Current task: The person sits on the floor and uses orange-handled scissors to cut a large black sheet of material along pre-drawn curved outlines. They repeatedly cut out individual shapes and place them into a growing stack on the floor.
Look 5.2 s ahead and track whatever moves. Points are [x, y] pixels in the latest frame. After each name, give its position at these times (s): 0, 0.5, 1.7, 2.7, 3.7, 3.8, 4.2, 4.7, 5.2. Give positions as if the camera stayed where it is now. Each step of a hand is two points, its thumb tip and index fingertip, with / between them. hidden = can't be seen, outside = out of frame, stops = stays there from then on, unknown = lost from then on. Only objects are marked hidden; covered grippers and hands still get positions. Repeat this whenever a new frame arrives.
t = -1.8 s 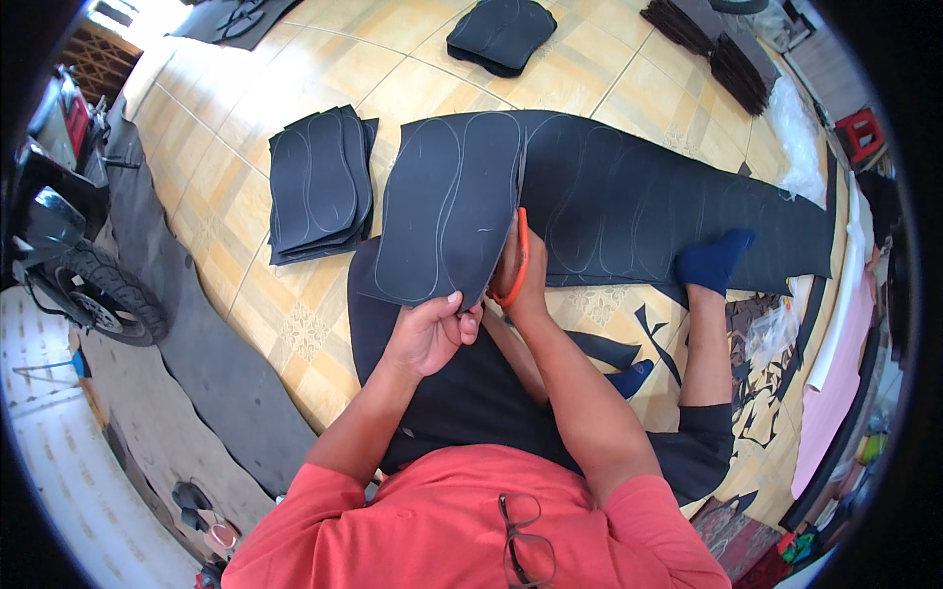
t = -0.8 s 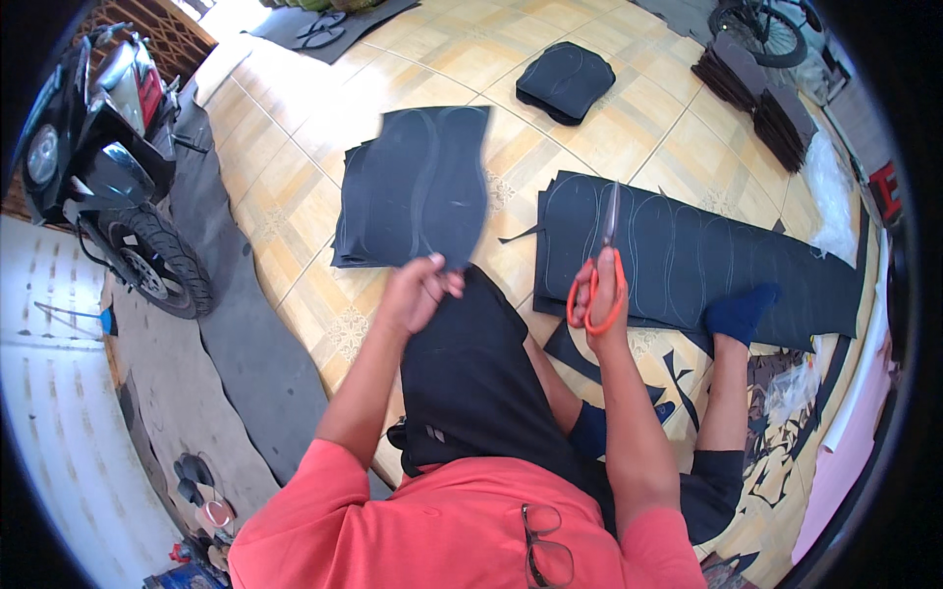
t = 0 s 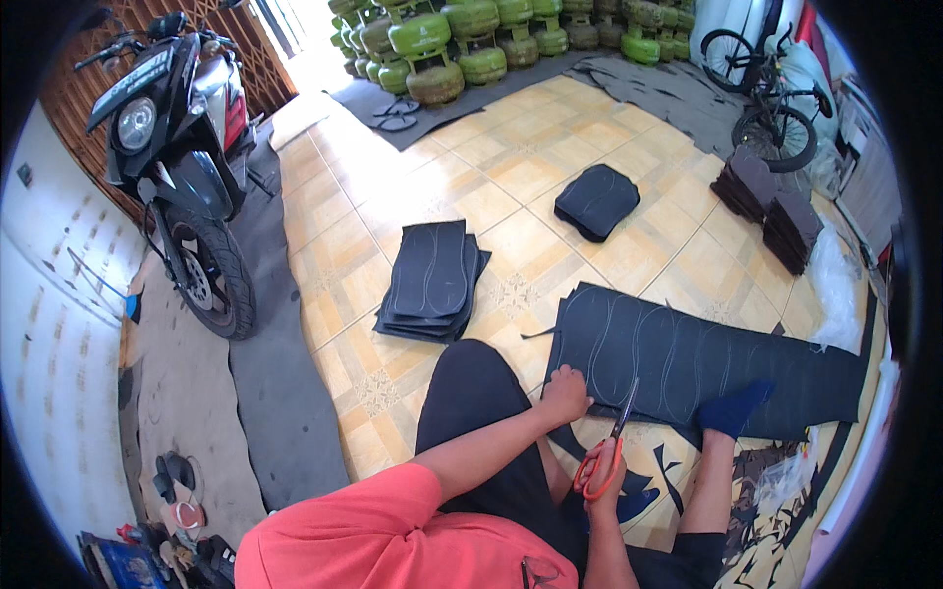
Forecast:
orange-handled scissors: [611, 439] [618, 439] [616, 448] [553, 452] [569, 408] [571, 409] [581, 400] [591, 389] [583, 372]
large black sheet with outlines: [693, 365] [704, 367] [700, 375] [637, 350] stops
left hand: [588, 401]/[573, 377] [580, 377]/[556, 360] [608, 372]/[595, 363] [538, 359]/[543, 346] [537, 371]/[541, 361] [538, 370]/[542, 361] [535, 373]/[542, 373] [536, 377]/[544, 377] [530, 391]/[542, 388]
right hand: [613, 440]/[592, 457] [615, 439]/[594, 455] [613, 441]/[592, 459] [554, 443]/[522, 470] [573, 401]/[546, 425] [572, 404]/[547, 429] [586, 395]/[562, 424] [590, 385]/[575, 413] [579, 363]/[564, 389]

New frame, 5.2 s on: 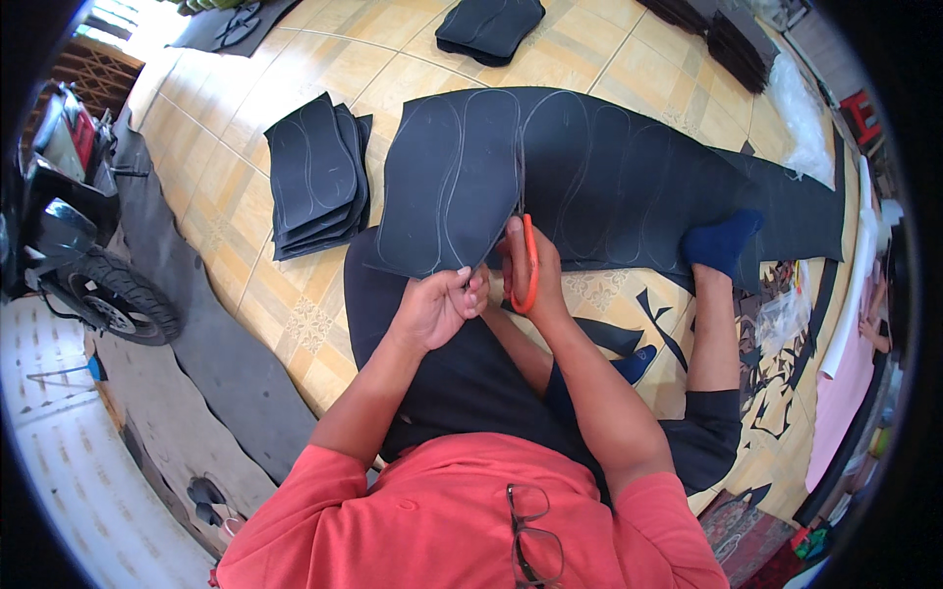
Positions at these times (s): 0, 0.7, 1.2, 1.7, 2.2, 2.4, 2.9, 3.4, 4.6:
orange-handled scissors: [525, 228] [527, 195] [546, 180] [587, 277] [596, 313] [599, 313] [592, 313] [551, 337] [532, 311]
large black sheet with outlines: [582, 180] [631, 185] [634, 193] [634, 193] [642, 197] [642, 198] [656, 205] [598, 196] [576, 192]
black cut piece with outlines: hidden [449, 187] [426, 180] [308, 168] stops
left hand: [461, 275]/[477, 265] [457, 282]/[467, 281] [435, 273]/[448, 259] [343, 228]/[340, 244] [540, 239]/[511, 222] [523, 235]/[488, 228] [556, 215]/[559, 225] [482, 218]/[478, 210] [484, 241]/[485, 218]
right hand: [515, 219]/[507, 255] [521, 181]/[501, 218] [552, 167]/[527, 208] [591, 273]/[568, 300] [593, 314]/[575, 335] [590, 314]/[576, 334] [579, 316]/[572, 337] [554, 331]/[528, 362] [534, 303]/[505, 343]

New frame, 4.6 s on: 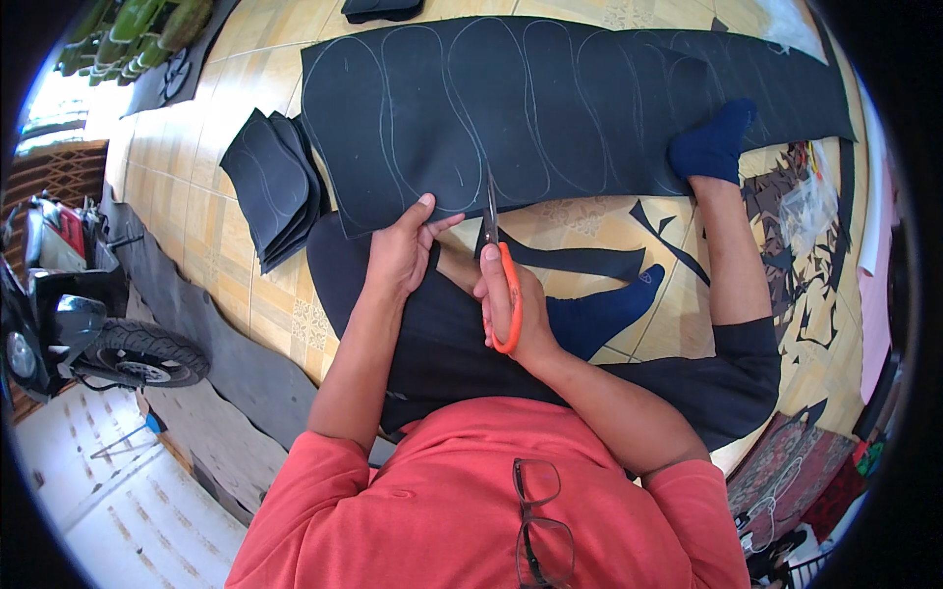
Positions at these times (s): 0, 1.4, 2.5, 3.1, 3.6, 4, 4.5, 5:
orange-handled scissors: [498, 258] [513, 192] [500, 171] [489, 133] [561, 212] [582, 258] [580, 252] [565, 270]
large black sheet with outlines: [504, 115] [504, 119] [572, 108] [554, 115] [554, 115] [579, 115] [603, 116] [551, 91]
black cut piece with outlines: hidden hidden [393, 178] [332, 186] [263, 176] stops
left hand: [429, 197]/[427, 173] [428, 216]/[438, 204] [428, 262]/[446, 249] [360, 269]/[374, 249] [302, 208]/[301, 218] [495, 166]/[463, 151] [522, 150]/[529, 147] [439, 125]/[433, 105]
right hand: [494, 249]/[482, 298] [505, 184]/[513, 225] [466, 170]/[470, 172] [486, 122]/[481, 173] [555, 213]/[544, 249] [570, 264]/[563, 284] [564, 259]/[565, 282] [552, 278]/[551, 306]

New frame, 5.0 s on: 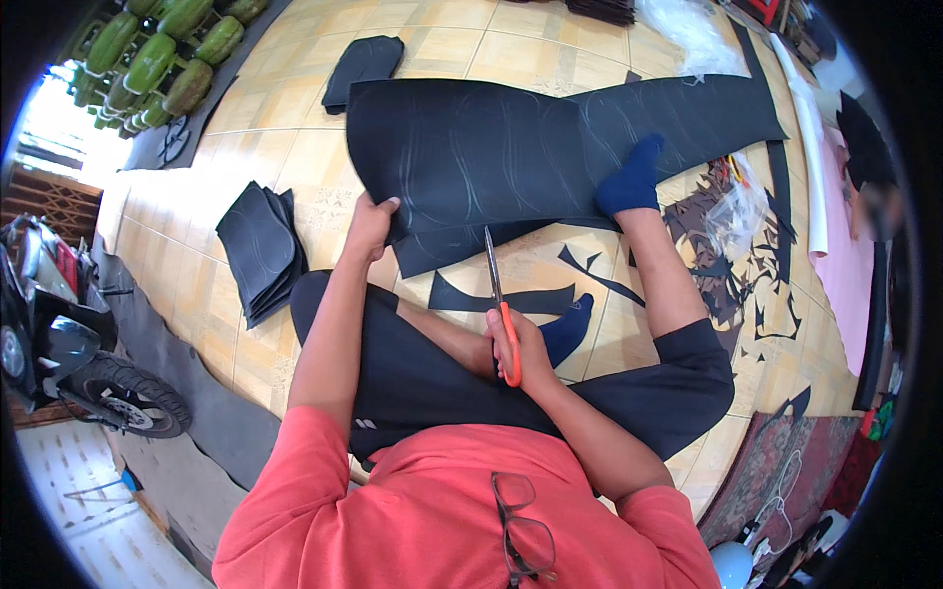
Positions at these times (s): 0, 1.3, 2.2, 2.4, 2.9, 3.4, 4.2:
orange-handled scissors: [502, 306] [519, 306] [523, 307] [521, 306] [515, 296] [503, 282] [473, 234]
large black sheet with outlines: [471, 162] [507, 173] [505, 215] [498, 219] [491, 236] [490, 240] [520, 224]
left hand: [398, 200]/[393, 184] [408, 232]/[393, 206] [416, 264]/[408, 243] [415, 276]/[411, 259] [417, 305]/[415, 289] [421, 327]/[424, 323] [384, 335]/[393, 332]
right hand: [491, 312]/[496, 339] [510, 309]/[505, 330] [523, 308]/[506, 338] [517, 306]/[505, 334] [505, 295]/[504, 321] [498, 274]/[486, 299] [477, 225]/[469, 266]

